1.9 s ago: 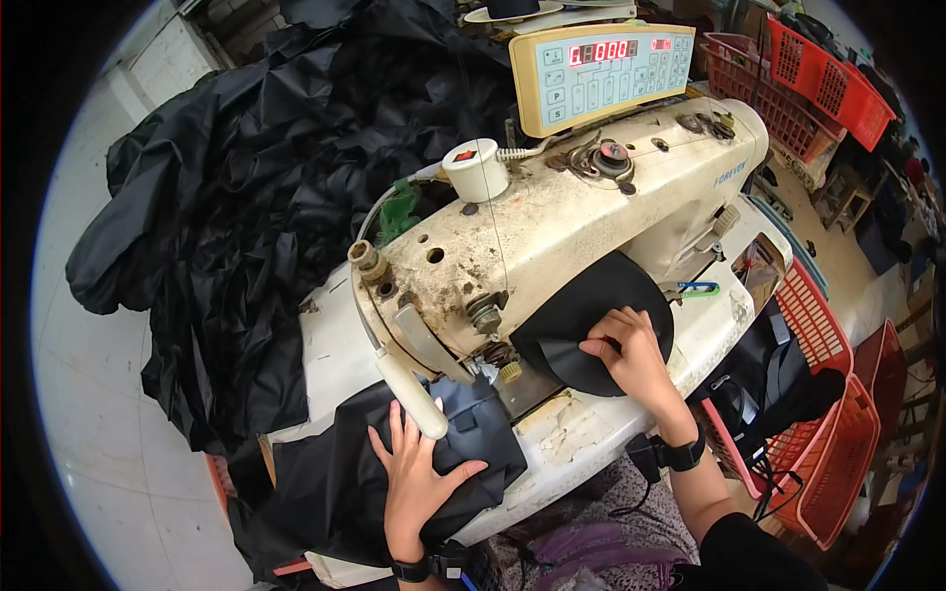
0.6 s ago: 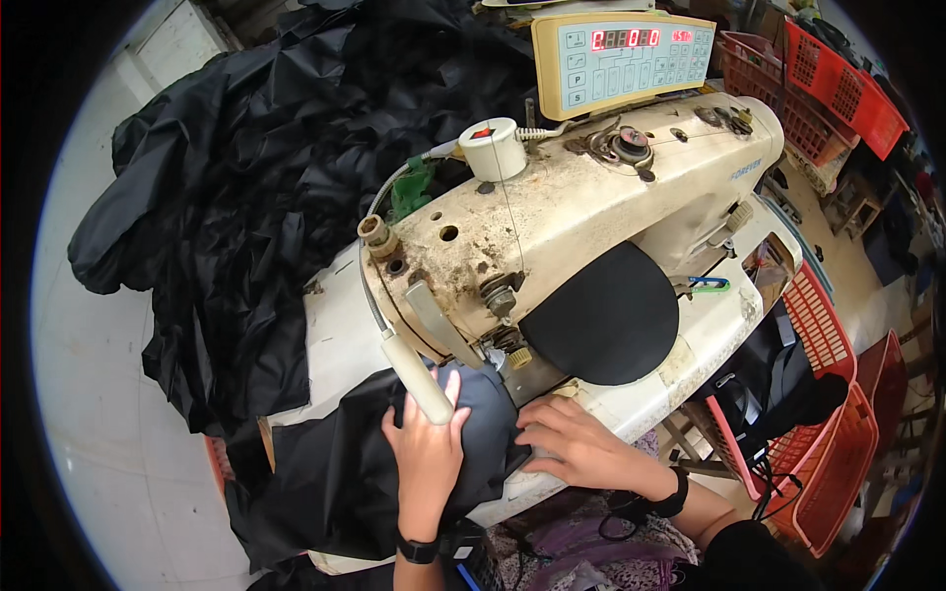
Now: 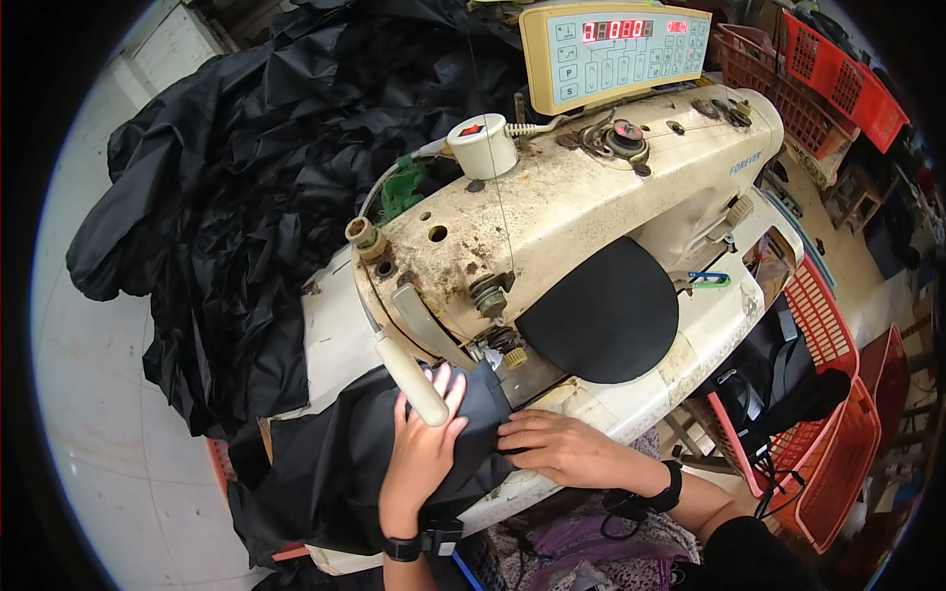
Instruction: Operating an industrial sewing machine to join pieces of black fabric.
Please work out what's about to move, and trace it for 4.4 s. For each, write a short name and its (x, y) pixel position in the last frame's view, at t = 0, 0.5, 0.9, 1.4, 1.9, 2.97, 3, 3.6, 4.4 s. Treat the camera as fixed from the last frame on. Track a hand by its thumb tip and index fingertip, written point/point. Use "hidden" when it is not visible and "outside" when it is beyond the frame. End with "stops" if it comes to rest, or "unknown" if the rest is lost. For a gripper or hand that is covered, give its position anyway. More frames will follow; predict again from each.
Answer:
round black fabric piece: (440, 436) (438, 431) (429, 429) (421, 424) (418, 424) (414, 416) (414, 416) (407, 409) (408, 411)
left hand: (462, 428)/(473, 392) (466, 408)/(474, 384) (468, 415)/(470, 384) (464, 389)/(458, 365) (459, 383)/(451, 364) (457, 425)/(481, 391) (458, 425)/(482, 389) (475, 417)/(485, 379) (459, 418)/(480, 394)
right hand: (526, 471)/(515, 459) (525, 467)/(510, 455) (520, 461)/(506, 450) (516, 446)/(504, 436) (512, 439)/(501, 430) (510, 473)/(506, 457) (509, 471)/(506, 455) (508, 461)/(518, 453) unknown

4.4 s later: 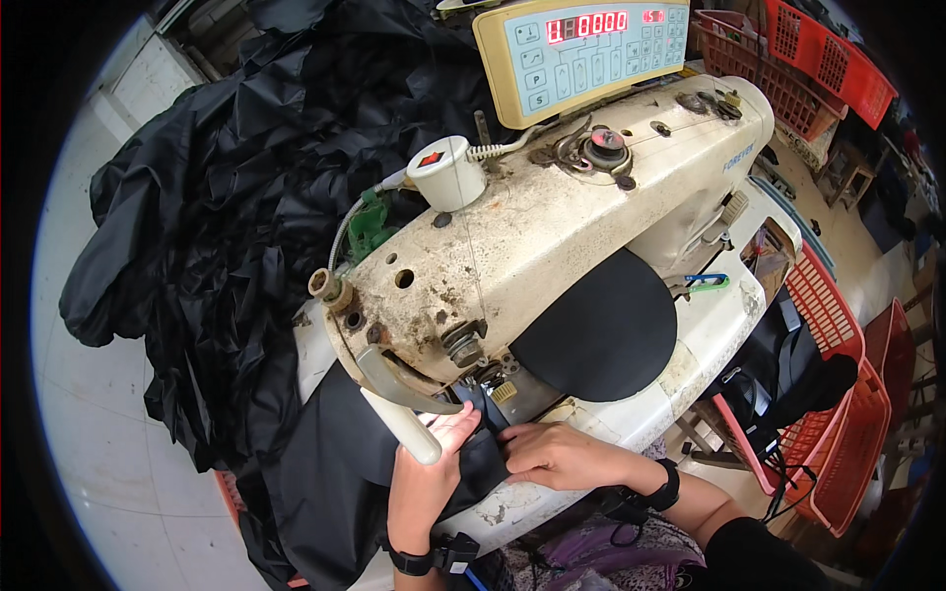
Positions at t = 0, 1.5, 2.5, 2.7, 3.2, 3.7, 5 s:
round black fabric piece: (406, 440) (400, 436) (415, 442) (413, 443) (410, 446) (406, 447) (425, 434)
left hand: (458, 444)/(477, 418) (472, 425)/(479, 394) (474, 438)/(480, 425) (472, 433)/(481, 414) (466, 424)/(479, 398) (477, 424)/(483, 406) (455, 450)/(463, 405)

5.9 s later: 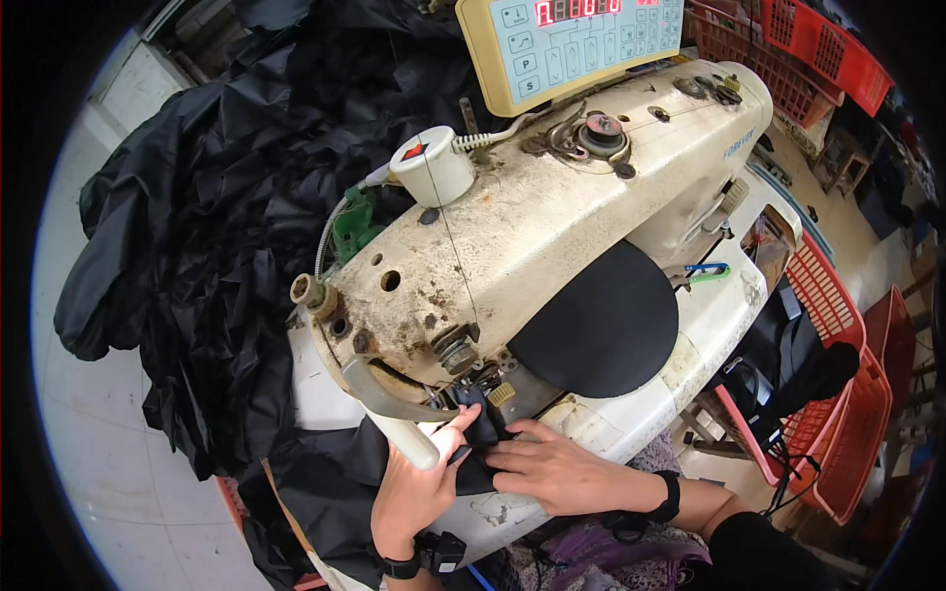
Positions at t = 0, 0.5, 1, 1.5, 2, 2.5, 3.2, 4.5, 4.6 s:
round black fabric piece: (443, 451) (451, 447) (459, 441) (457, 446) (469, 450) (477, 442) (475, 442) (467, 435) (462, 436)
left hand: (456, 456)/(457, 446) (470, 452)/(476, 435) (447, 443)/(461, 416) (439, 430)/(442, 418) (458, 444)/(466, 433) (463, 420)/(469, 398) (459, 432)/(474, 407) (450, 428)/(447, 411) (434, 420)/(431, 401)
right hand: (525, 486)/(505, 484) (526, 485)/(515, 478) (508, 449)/(490, 440) (485, 488)/(486, 480) (516, 478)/(505, 472) (504, 445)/(491, 439) (504, 443)/(489, 438) (508, 439)/(487, 424) (506, 436)/(482, 419)

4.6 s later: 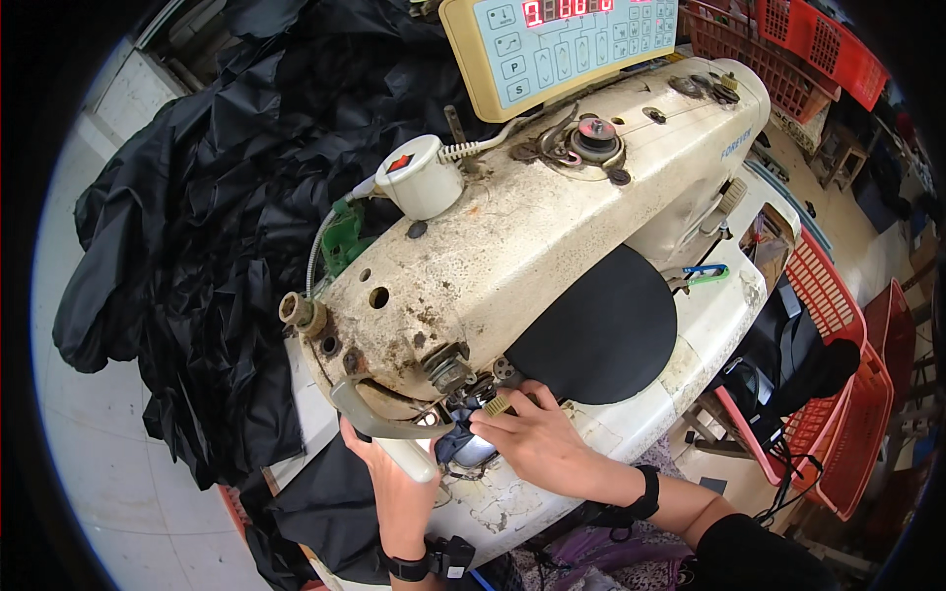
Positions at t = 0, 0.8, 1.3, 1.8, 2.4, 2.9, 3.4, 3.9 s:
black fabric panel: (334, 510) (331, 510) (333, 507) (337, 507) (340, 510) (349, 509) (358, 521) (357, 505)
left hand: (433, 428)/(429, 409) (438, 464)/(457, 438) (451, 459)/(464, 435) (461, 451)/(463, 444) (456, 458)/(470, 417) (469, 451)/(476, 417) (483, 444)/(481, 420) (467, 452)/(469, 433)
right hand: (506, 443)/(481, 426) (509, 443)/(487, 439) (514, 432)/(489, 422) (501, 452)/(486, 432) (505, 458)/(491, 440) (506, 447)/(493, 430) (504, 437)/(498, 420) (503, 438)/(504, 432)

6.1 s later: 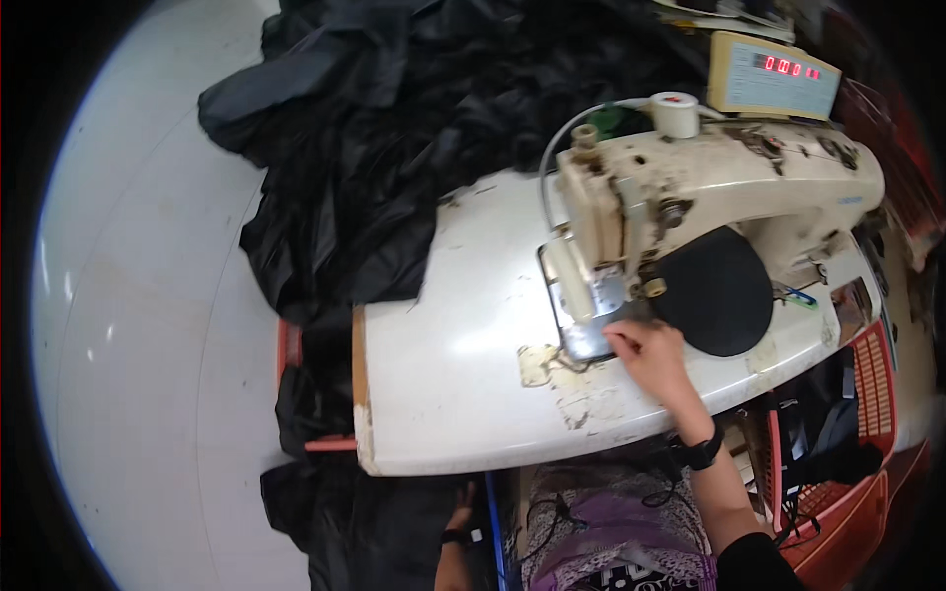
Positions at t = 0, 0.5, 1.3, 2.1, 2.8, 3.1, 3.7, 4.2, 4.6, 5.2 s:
black fabric panel: (370, 525) (379, 540) (426, 399) (423, 386) (487, 435) (486, 401) (427, 379) (423, 356) (413, 390) (406, 385)
left hand: (470, 488)/(469, 488) (385, 535)/(397, 518) (521, 444)/(503, 383) (341, 412)/(354, 406) (471, 340)/(447, 335) (526, 320)/(518, 289) (555, 370)/(549, 328) (572, 330)/(555, 302) (570, 410)/(540, 334) (566, 406)/(541, 332)
right hand: (611, 336)/(609, 333) (618, 335)/(616, 330) (520, 415)/(519, 406) (549, 377)/(554, 373) (499, 487)/(478, 470) (493, 473)/(472, 456) (578, 469)/(555, 462) (591, 411)/(587, 395) (667, 349)/(673, 326) (690, 308)/(699, 305)

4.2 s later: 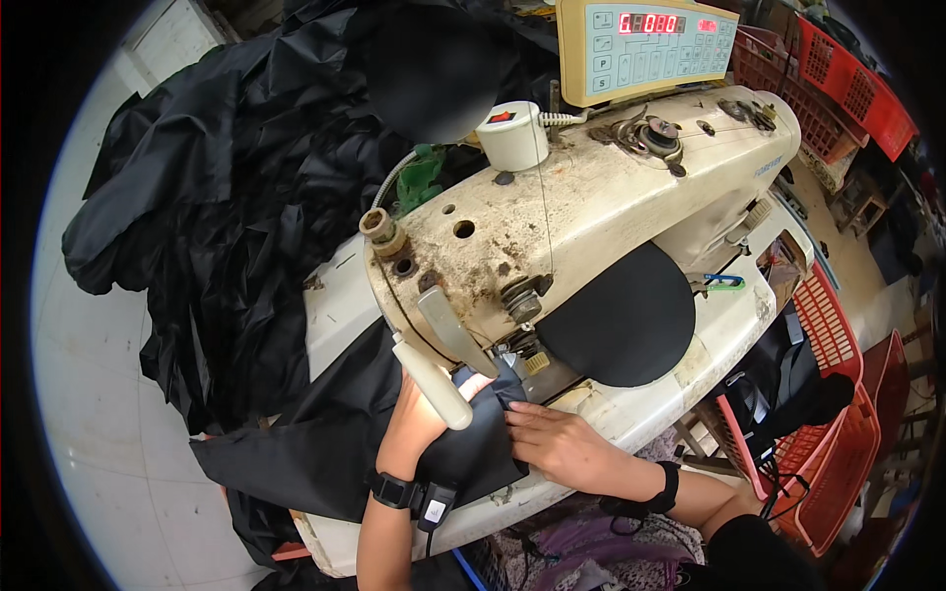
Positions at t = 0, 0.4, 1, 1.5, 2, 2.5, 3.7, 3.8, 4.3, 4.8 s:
black fabric panel: (347, 443) (351, 478) (342, 475) (344, 477) (335, 474) (325, 479) (312, 474) (324, 463) (346, 456) (343, 457)
round black fabric piece: hidden hidden (614, 312) (617, 309) (468, 431) (452, 435) (449, 446) (456, 444) (454, 441) (441, 439)
round black fabric piece: hidden hidden hidden hidden hidden hidden (634, 324) (634, 324) (631, 300) (622, 310)
left hand: (485, 383)/(459, 356) (504, 466)/(452, 396) (499, 463)/(453, 394) (496, 460)/(457, 399) (449, 459)/(438, 426) (386, 414)/(388, 428) (389, 429)/(373, 415) (454, 445)/(428, 407) (489, 476)/(498, 443) (488, 446)/(493, 394)
right hand: (526, 462)/(517, 448) (589, 385)/(589, 360) (607, 326)/(616, 322) (627, 324)/(629, 323) (465, 475)/(460, 460) (452, 482)/(451, 449) (566, 429)/(547, 409) (539, 455)/(528, 432) (585, 381)/(592, 322) (529, 499)/(508, 470)

